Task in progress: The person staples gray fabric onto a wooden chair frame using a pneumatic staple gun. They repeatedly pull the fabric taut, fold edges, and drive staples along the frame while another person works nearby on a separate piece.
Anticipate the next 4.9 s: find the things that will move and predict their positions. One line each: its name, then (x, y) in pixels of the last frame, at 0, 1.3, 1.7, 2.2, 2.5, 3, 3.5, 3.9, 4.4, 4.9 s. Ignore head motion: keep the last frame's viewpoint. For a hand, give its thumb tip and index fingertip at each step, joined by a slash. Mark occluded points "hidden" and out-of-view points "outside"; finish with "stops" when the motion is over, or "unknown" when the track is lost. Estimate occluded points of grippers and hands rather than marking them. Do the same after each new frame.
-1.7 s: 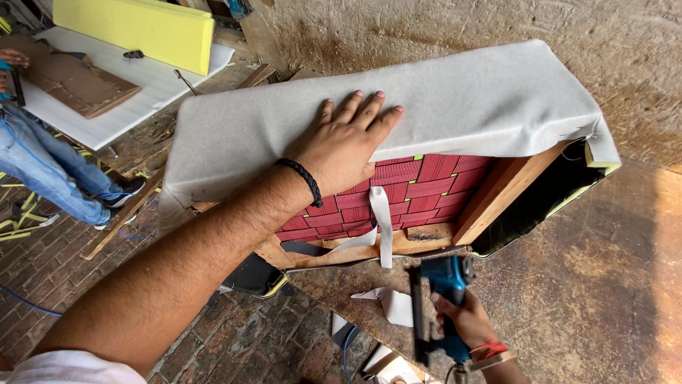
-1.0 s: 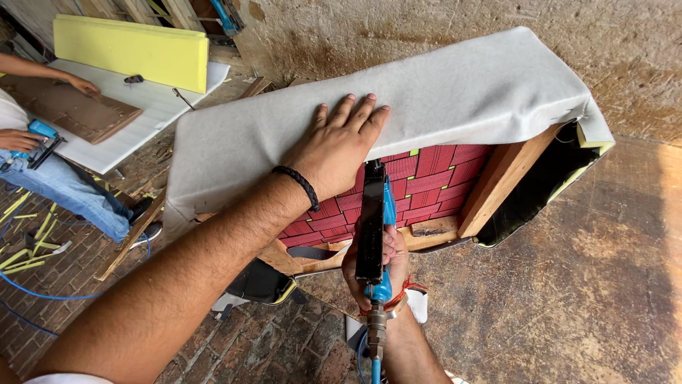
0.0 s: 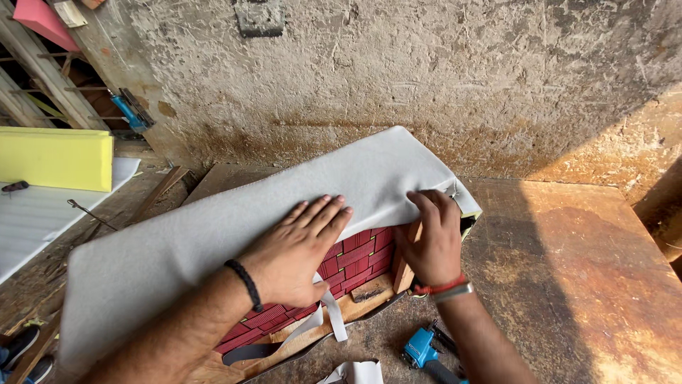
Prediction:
blue pneumatic staple gun: (435, 354) (435, 354) (435, 354) (435, 354) (439, 353) (433, 300) (418, 253) (397, 262) (360, 277) (340, 287)
wooden chair frame with gray fabric and red webbing: (277, 256) (333, 264) (333, 262) (307, 261) (307, 255) stops
left hand: (323, 283)/(345, 206) (396, 182)/(400, 157) (428, 194)/(435, 155) (380, 204)/(410, 165) (371, 200)/(405, 161) (365, 198)/(410, 165) (369, 202)/(409, 168) (359, 218)/(399, 168) (310, 222)/(331, 181) (276, 254)/(296, 194)
right hand: (402, 230)/(415, 198) (453, 275)/(454, 270) (443, 278)/(447, 265) (382, 254)/(395, 258) (422, 381)/(436, 347) (419, 297)/(415, 298) (416, 243)/(397, 233) (402, 251)/(387, 244) (368, 267)/(352, 261) (348, 272)/(328, 276)

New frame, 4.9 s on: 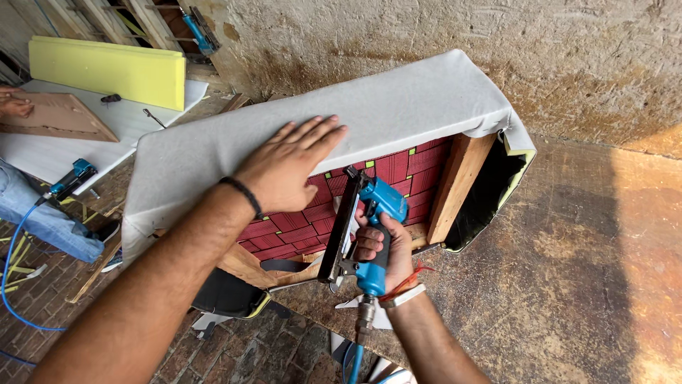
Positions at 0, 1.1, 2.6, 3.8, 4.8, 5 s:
blue pneumatic staple gun: (369, 229) hidden (392, 311) (316, 253) (290, 251) (275, 254)
wooden chair frame with gray fabric and red webbing: (336, 181) (300, 193) (319, 186) (347, 180) stops
left hand: (311, 186)/(338, 127) (248, 173)/(243, 178) (279, 195)/(307, 156) (269, 188)/(304, 181) (264, 176)/(291, 146) (267, 178)/(291, 146)
right hand: (382, 218)/(361, 218) (264, 197)/(250, 176) (282, 209)/(278, 207) (352, 251)/(338, 247) (334, 235)/(326, 258) (321, 240)/(314, 267)

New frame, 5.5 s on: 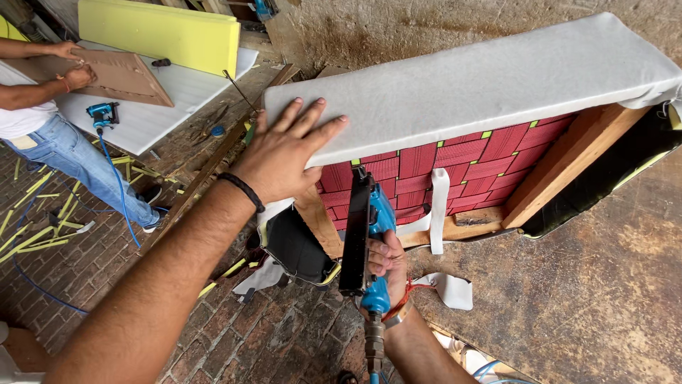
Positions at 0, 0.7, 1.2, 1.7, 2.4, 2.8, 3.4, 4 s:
blue pneumatic staple gun: (369, 235) (335, 238) (334, 232) (350, 227) (407, 282) (522, 339) (564, 327) (651, 183)
left hand: (316, 169)/(342, 116) (314, 171)/(340, 121) (309, 179)/(342, 118) (301, 181)/(345, 121) (314, 184)/(333, 132) (370, 190)/(355, 120) (513, 149)/(551, 82) (544, 111)/(579, 80)
right hand: (393, 230)/(387, 247) (364, 229)/(339, 228) (363, 224)/(340, 227) (364, 221)/(345, 214) (421, 262)/(416, 264) (515, 362)/(520, 326) (553, 330)/(558, 303) (614, 216)/(632, 155)

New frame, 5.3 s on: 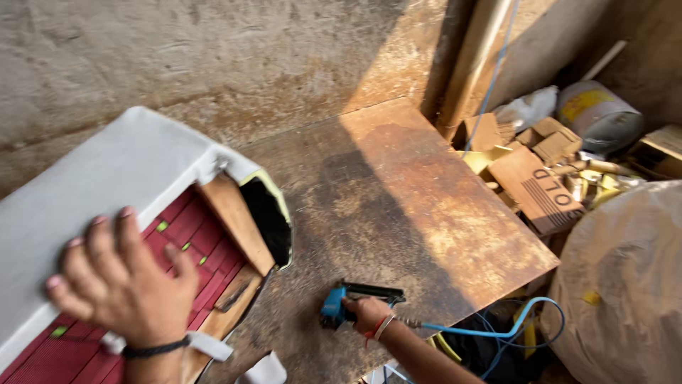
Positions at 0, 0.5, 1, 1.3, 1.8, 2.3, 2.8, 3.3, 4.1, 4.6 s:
blue pneumatic staple gun: (358, 305) (366, 307) (375, 309) (327, 296) stops
wooden chair frame with gray fabric and red webbing: (133, 261) (133, 261) (133, 261) (133, 261) (85, 299) (96, 285) (101, 281) (81, 262) (91, 247) (118, 233)
right hand: (358, 326)/(342, 300) (403, 313)/(388, 296) (340, 317)/(335, 305) (236, 248)/(221, 233) outside (3, 338)/outside (25, 315)/outside outside outside outside

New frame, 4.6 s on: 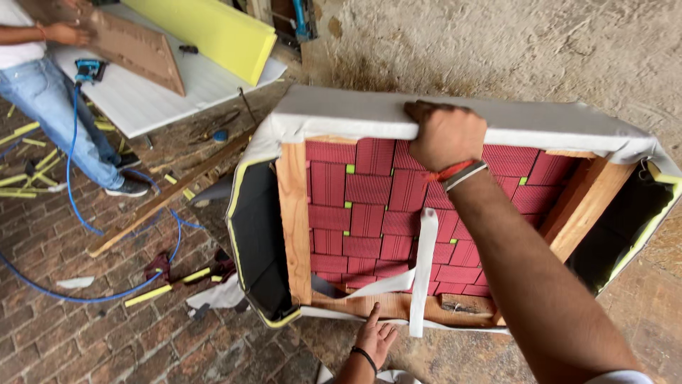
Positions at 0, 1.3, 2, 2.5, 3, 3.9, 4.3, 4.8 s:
wooden chair frame with gray fabric and red webbing: (437, 208) (395, 233) (429, 250) (430, 261) (425, 262) (420, 261) (422, 251) (428, 235)
left hand: (377, 299)/(381, 306) (479, 200)/(520, 194) (396, 201)/(400, 193) (421, 256)/(413, 203) (421, 261)/(421, 210) (464, 181)/(471, 153) (437, 245)/(472, 195) (420, 201)/(459, 157)
right hand: (421, 125)/(407, 106) (407, 309)/(398, 294) (463, 221)/(457, 207) (462, 265)/(477, 209) (456, 250)/(465, 220) (460, 283)/(472, 283) (450, 254)/(452, 251) outside

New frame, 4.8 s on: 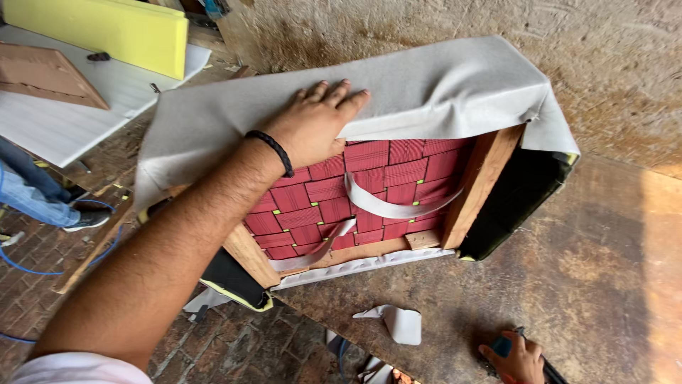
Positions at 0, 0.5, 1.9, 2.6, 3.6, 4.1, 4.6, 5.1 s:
blue pneumatic staple gun: (516, 356) (509, 341) (431, 285) (491, 339) (491, 339) (491, 339) (461, 329) (461, 284)
wooden chair frame with gray fabric and red webbing: (357, 171) (353, 173) (345, 188) (340, 192) (348, 196) (349, 202) (336, 192) (341, 198)
left hand: (340, 141)/(363, 90) (344, 140)/(365, 92) (334, 151)/(364, 111) (427, 160)/(434, 141) (410, 103)/(406, 84) (503, 152)/(539, 117) (452, 148)/(505, 105) (456, 151)/(516, 114)
right hand: (480, 339)/(507, 327) (489, 337)/(514, 332) (425, 263)/(425, 265) (468, 239)/(484, 215) (471, 179)/(473, 169) (462, 191)/(468, 187) (430, 306)/(448, 291) (451, 289)/(455, 287)

